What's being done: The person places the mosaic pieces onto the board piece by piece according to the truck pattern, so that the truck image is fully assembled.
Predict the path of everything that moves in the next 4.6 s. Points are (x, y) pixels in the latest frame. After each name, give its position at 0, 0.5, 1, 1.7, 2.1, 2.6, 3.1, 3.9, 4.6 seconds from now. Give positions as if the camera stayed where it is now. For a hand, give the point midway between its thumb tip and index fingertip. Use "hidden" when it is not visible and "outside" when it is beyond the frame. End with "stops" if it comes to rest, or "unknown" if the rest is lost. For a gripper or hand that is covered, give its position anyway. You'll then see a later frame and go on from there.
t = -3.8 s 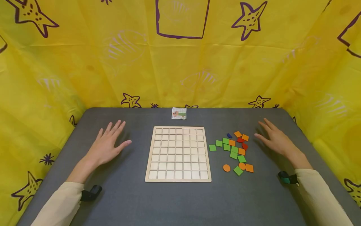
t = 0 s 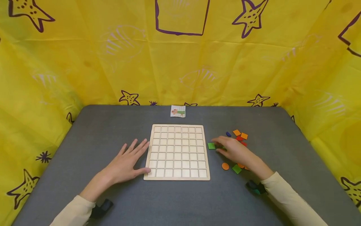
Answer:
green square mosaic tile: (212, 146) (211, 146) (210, 147) (210, 146) (210, 145) (205, 148) (203, 149) stops
left hand: (147, 157) (150, 162) (151, 165) unknown
right hand: (212, 148) (209, 148) (206, 149) (206, 149) (207, 148) (202, 151) (200, 152) (198, 153) (206, 148)

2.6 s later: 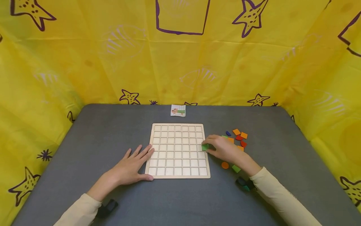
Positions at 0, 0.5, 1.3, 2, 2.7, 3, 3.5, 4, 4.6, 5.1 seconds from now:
green square mosaic tile: hidden hidden hidden hidden (217, 140) (217, 140) (217, 141) (216, 143) (215, 144) (209, 147)
right hand: (202, 150) (200, 151) (198, 152) (206, 147) (213, 143) (213, 142) (213, 142) (213, 145) (211, 146) (206, 148)

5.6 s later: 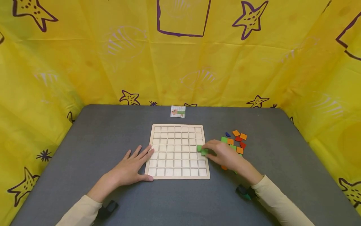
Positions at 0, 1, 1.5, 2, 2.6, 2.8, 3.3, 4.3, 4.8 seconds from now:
right hand: (202, 155) (199, 158) (198, 159) (199, 159) (208, 152) (212, 151) (220, 148) stops

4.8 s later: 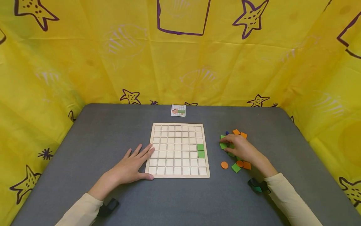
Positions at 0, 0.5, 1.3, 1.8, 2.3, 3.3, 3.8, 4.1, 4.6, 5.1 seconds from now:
green square mosaic tile: (223, 146) (223, 146) (217, 144) (214, 143) (210, 143) (200, 145) (196, 147) stops
right hand: (220, 148) (220, 148) (214, 146) (211, 145) (207, 146) (196, 148) (192, 149) stops

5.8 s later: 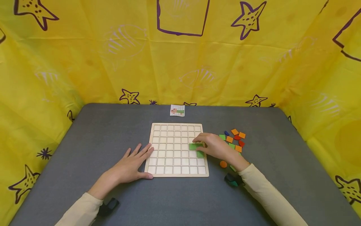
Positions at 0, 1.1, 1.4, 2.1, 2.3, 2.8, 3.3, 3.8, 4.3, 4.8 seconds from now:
green square mosaic tile: (222, 137) (222, 137) (222, 137) (223, 137) (223, 137) (222, 138) (220, 138) (216, 140) (211, 142) (208, 143)
right hand: (192, 148) (208, 143) (211, 142) (219, 139) (220, 139) (221, 139) (218, 141) (214, 142) (208, 144) (205, 145)

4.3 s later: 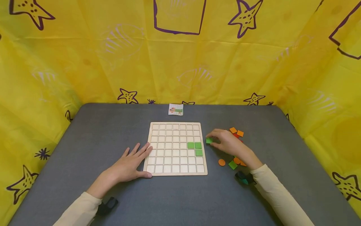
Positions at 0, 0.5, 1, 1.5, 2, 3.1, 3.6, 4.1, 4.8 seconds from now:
green square mosaic tile: (209, 141) (206, 142) (200, 145) (197, 147) (193, 149) (191, 152) stops
right hand: (207, 142) (204, 144) (198, 148) (193, 150) (190, 152) (188, 154) (188, 154) (189, 153) (196, 149)

